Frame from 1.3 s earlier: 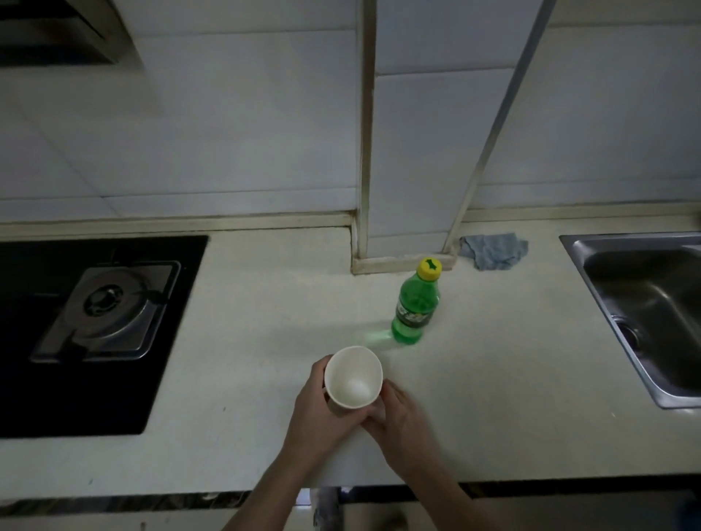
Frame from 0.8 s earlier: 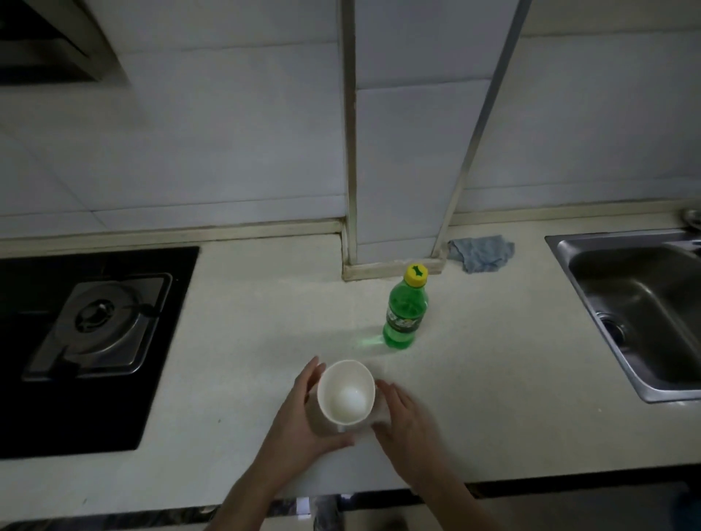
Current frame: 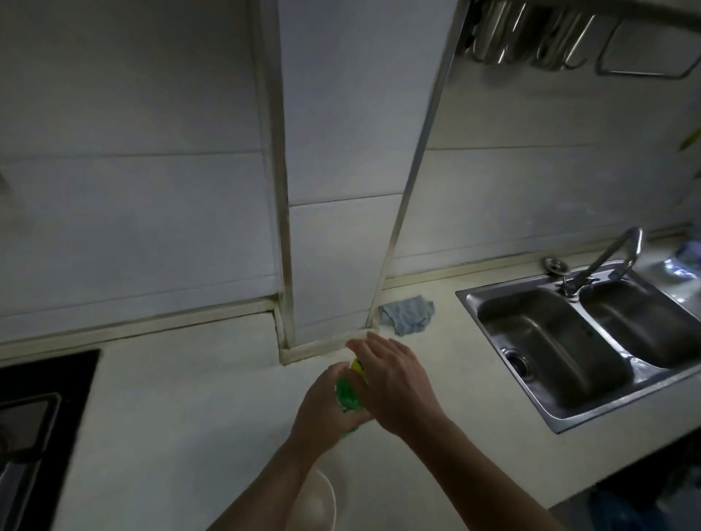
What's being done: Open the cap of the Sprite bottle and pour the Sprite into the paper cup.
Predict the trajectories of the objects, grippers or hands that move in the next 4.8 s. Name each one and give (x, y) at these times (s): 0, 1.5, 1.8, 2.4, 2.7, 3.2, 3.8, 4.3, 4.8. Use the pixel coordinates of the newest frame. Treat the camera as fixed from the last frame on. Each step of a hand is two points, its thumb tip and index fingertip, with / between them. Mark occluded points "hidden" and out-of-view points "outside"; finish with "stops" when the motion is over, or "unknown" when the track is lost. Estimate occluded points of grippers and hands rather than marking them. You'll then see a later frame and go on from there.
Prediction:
green Sprite bottle: (349, 396) (546, 468) (526, 461) (525, 527) outside (441, 495) outside outside outside
yellow bottle cap: (357, 368) (563, 409) (554, 401) (526, 408) (524, 455) (467, 404) (433, 437) (397, 448) (397, 455)
left hand: (383, 414)/(358, 372) (567, 481)/(539, 424) (564, 465)/(519, 438) (569, 530)/(511, 485) outside/(499, 507) (494, 502)/(428, 461) outside outside outside
right hand: (343, 372)/(346, 347) (576, 423)/(610, 405) (565, 418)/(607, 415) (529, 436)/(572, 428) (519, 499)/(575, 483) (434, 424)/(422, 421) (434, 493)/(383, 425) (390, 466)/(393, 445) (394, 468)/(391, 434)

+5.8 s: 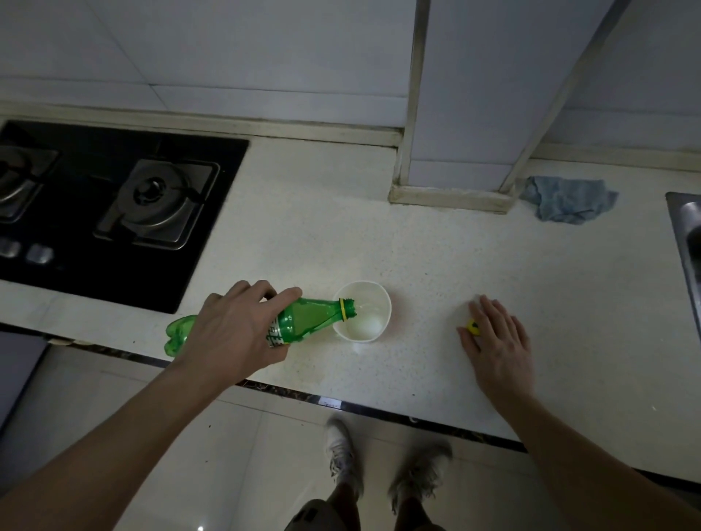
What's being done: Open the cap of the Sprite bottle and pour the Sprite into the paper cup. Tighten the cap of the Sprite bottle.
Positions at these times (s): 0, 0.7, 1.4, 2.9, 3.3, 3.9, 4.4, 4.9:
green Sprite bottle: (272, 324) (270, 325) (267, 323) (288, 331) (274, 327) (298, 248) (303, 263) (354, 252)
yellow bottle cap: (473, 327) (473, 327) (473, 328) (472, 332) (476, 324) (264, 11) hidden hidden
left hand: (279, 356)/(293, 297) (277, 356)/(292, 296) (278, 353)/(293, 293) (304, 355)/(292, 307) (302, 358)/(280, 297) (357, 296)/(318, 157) (358, 310)/(359, 155) (396, 274)/(435, 118)
right hand: (465, 333)/(477, 306) (465, 333)/(477, 307) (465, 333)/(477, 306) (465, 341)/(476, 319) (466, 335)/(479, 317) (195, 49)/outside unknown

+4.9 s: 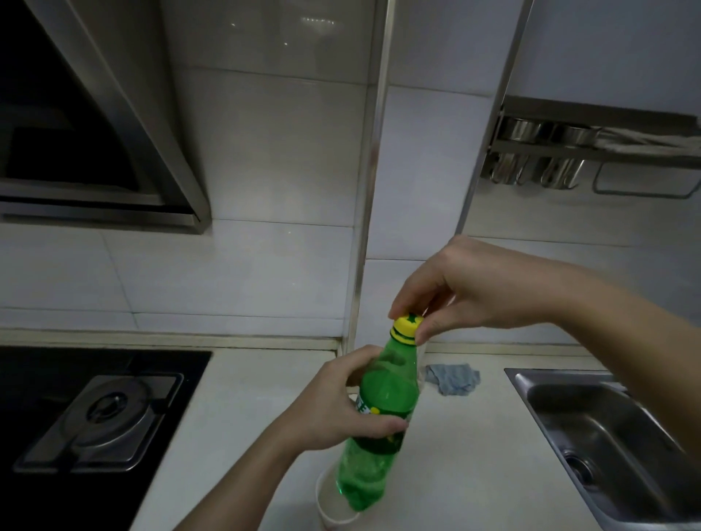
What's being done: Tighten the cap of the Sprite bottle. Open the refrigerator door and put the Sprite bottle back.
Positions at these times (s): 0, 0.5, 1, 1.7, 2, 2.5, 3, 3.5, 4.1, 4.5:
green Sprite bottle: (382, 414) (409, 380) (420, 354) (418, 358) (395, 341) (383, 349) (336, 343) (340, 351) (310, 383) (235, 513)
yellow bottle cap: (409, 325) (441, 303) (444, 278) (441, 283) (423, 273) (406, 274) (351, 283) (344, 278) (299, 306) (193, 419)
left hand: (402, 420)/(402, 361) (424, 386)/(429, 335) (442, 360)/(437, 312) (436, 363)/(438, 320) (422, 351)/(412, 314) (412, 354)/(400, 316) (367, 352)/(342, 300) (367, 353)/(343, 311) (343, 377)/(295, 338) (279, 482)/(196, 463)
right hand: (410, 340)/(386, 318) (422, 298)/(435, 292) (440, 284)/(437, 278) (415, 271)/(448, 282) (397, 263)/(431, 279) (387, 264)/(422, 282) (396, 279)/(400, 313) (336, 435)/(345, 394) (311, 474)/(313, 434) outside

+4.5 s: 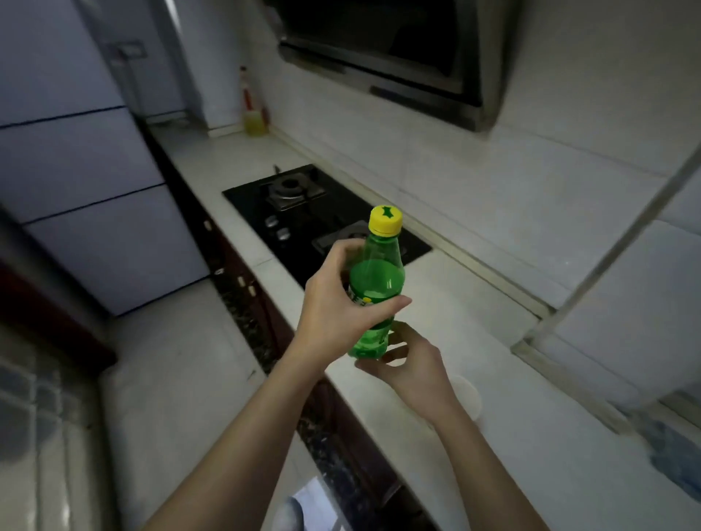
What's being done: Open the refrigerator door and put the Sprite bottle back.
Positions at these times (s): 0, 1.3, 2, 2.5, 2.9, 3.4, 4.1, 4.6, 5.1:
green Sprite bottle: (376, 292) outside (8, 129) outside outside outside outside outside outside
yellow bottle cap: (386, 219) outside outside outside outside outside outside outside outside
white refrigerator door: (49, 55) (49, 55) (49, 55) (49, 55) (49, 55) (49, 55) (49, 55) outside outside
left hand: (410, 300)/(374, 249) (17, 202)/outside (27, 127)/outside outside outside outside outside outside outside
right hand: (356, 364)/(374, 333) (35, 273)/(53, 254) (35, 178)/(44, 171) (1, 162)/(12, 158) outside outside outside outside outside

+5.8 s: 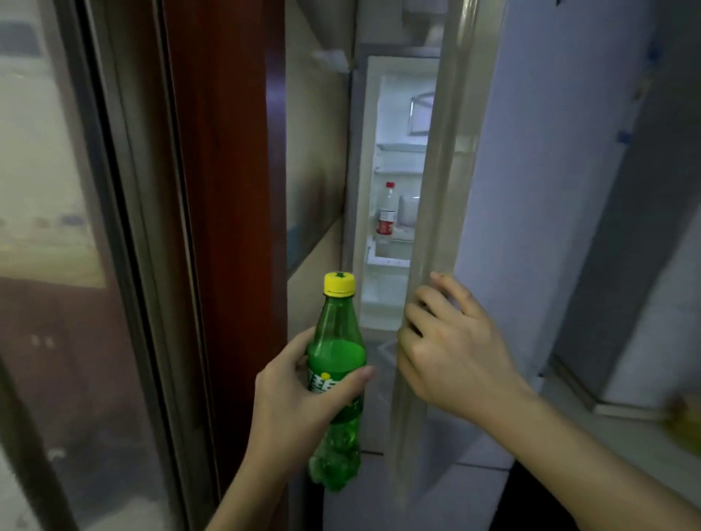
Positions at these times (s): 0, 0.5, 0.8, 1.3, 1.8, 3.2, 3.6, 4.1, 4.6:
green Sprite bottle: (336, 383) (415, 404) (441, 385) (470, 301) (473, 250) (452, 226) (463, 203) (471, 166) (469, 154)
yellow bottle cap: (340, 284) (428, 300) (459, 285) (493, 229) (488, 192) (469, 211) (479, 189) (493, 152) (487, 138)
white refrigerator door: (520, 219) (624, 266) (665, 285) (662, 227) stops
left hand: (374, 377)/(348, 342) (460, 407)/(434, 367) (490, 386)/(458, 347) (508, 307)/(480, 264) (500, 249)/(489, 217) (455, 237)/(458, 210) (440, 245)/(441, 224) (436, 210)/(434, 198) (418, 193)/(418, 170)
right hand: (413, 333)/(424, 340) (489, 410)/(505, 425) (481, 443)/(485, 424) (452, 369)/(467, 349) (461, 296)/(472, 280) (452, 209)/(464, 205) (462, 193)/(472, 186) (474, 159)/(488, 155) (469, 143)/(484, 141)

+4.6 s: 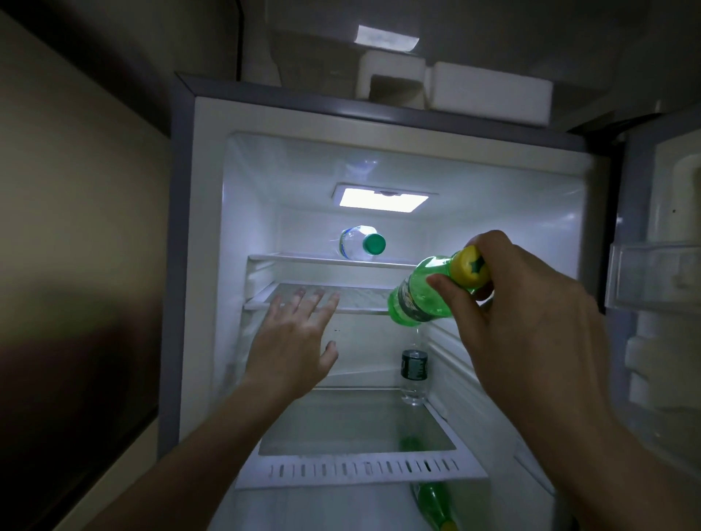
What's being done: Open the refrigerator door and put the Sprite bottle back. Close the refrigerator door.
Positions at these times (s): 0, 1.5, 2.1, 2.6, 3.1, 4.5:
green Sprite bottle: (426, 291) (367, 281) (363, 279) (368, 282) stops
yellow bottle cap: (471, 267) (385, 290) stops
left hand: (330, 346)/(329, 300) (338, 352)/(333, 300) (342, 348)/(338, 294) (345, 380)/(339, 329) outside unknown
right hand: (433, 279)/(464, 273) (377, 290)/(388, 272) (361, 298)/(378, 277) (397, 360)/(413, 323) outside unknown

